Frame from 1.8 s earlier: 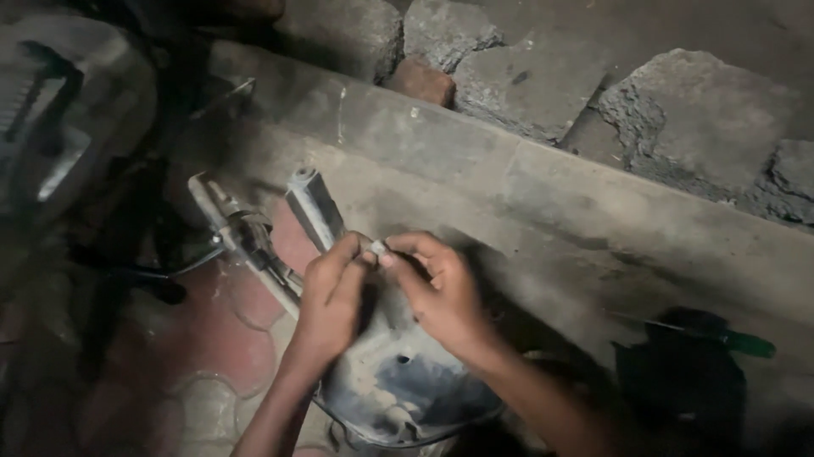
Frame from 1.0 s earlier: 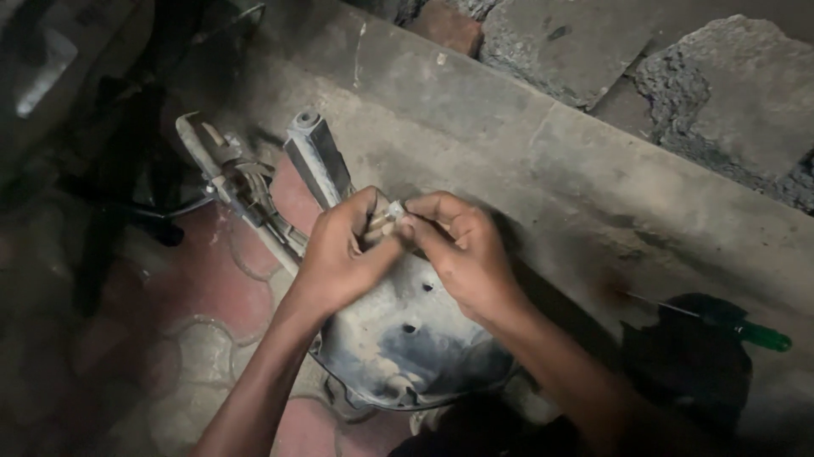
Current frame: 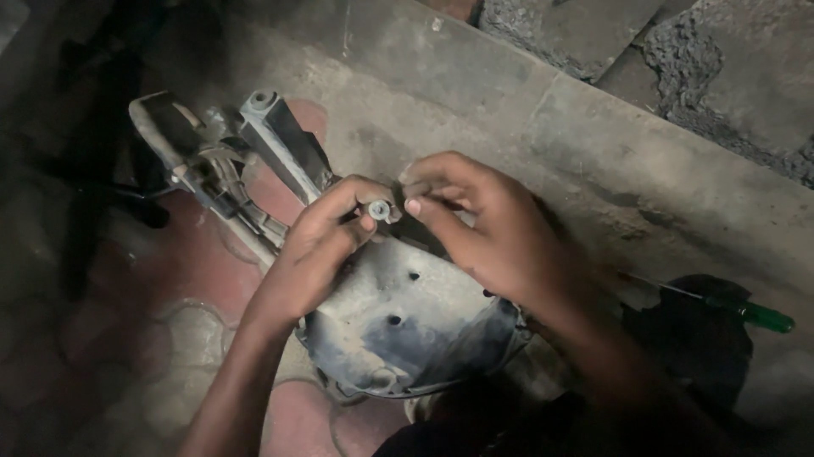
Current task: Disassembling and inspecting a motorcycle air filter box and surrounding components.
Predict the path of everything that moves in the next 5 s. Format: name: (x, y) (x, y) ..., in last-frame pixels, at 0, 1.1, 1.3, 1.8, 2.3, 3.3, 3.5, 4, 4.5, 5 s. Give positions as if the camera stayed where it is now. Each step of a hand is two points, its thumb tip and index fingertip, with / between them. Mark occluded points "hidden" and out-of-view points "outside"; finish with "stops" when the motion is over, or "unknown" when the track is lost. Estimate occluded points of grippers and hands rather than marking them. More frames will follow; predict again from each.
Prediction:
dusty grey-black air filter box: (382, 302) (408, 321) (417, 321) (405, 318) (392, 323) (404, 326) (398, 322) (402, 317) stops
green-handled screwdriver: (719, 302) hidden hidden hidden hidden hidden hidden hidden (721, 276) (696, 237)
small metal screws: (379, 209) (512, 220) (512, 264) hidden hidden hidden hidden hidden (483, 262) (477, 259)
left hand: (372, 220)/(392, 210) (451, 296)/(416, 260) (453, 294)/(415, 258) (443, 288)/(411, 275) (444, 297)/(455, 264) (471, 296)/(469, 285) (460, 279)/(466, 237) (458, 270)/(464, 268) (471, 260)/(480, 251) (461, 261)/(477, 254)
right hand: (411, 210)/(405, 188) (500, 233)/(491, 224) (514, 283)/(504, 256) (522, 284)/(517, 268) (497, 270)/(484, 258) (495, 276)/(512, 269) (476, 281)/(452, 257) (532, 257)/(503, 221) (772, 326)/(752, 280) (757, 271)/(763, 257)

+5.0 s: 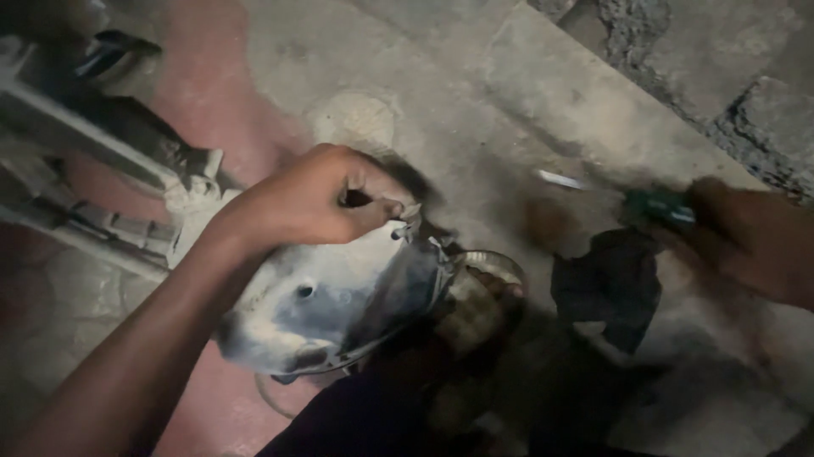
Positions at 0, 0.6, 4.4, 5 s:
dusty grey-black air filter box: (312, 273) (305, 280) (289, 280) (296, 285)
green-handled screwdriver: (632, 199) (507, 201) (651, 89) (588, 224)
left hand: (391, 214)/(412, 207) (407, 216)/(412, 203) (382, 214)/(390, 204) (361, 199)/(376, 194)
right hand: (680, 238)/(686, 223) (552, 249)/(552, 227) (669, 183)/(665, 215) (638, 277)/(616, 222)

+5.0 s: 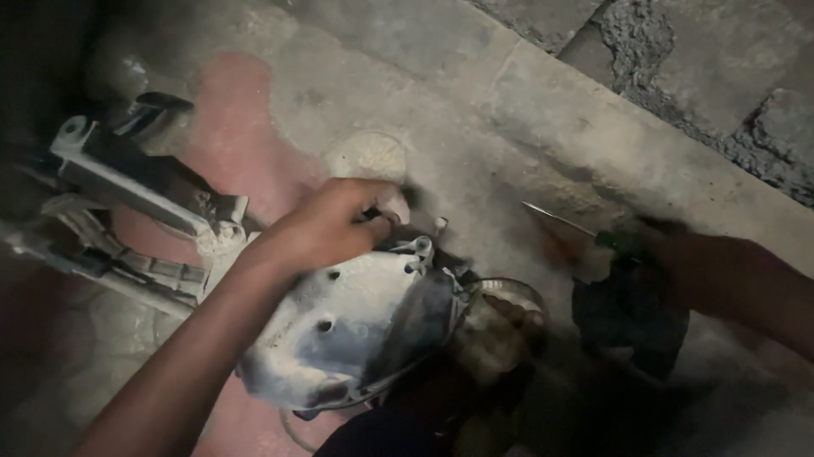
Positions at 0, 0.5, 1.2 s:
green-handled screwdriver: (608, 239) (600, 248) (589, 248)
left hand: (385, 228)/(399, 222) (380, 211)/(394, 190) (380, 256)/(430, 249)
right hand: (665, 289)/(637, 235) (654, 289)/(627, 236) (625, 277)/(618, 241)

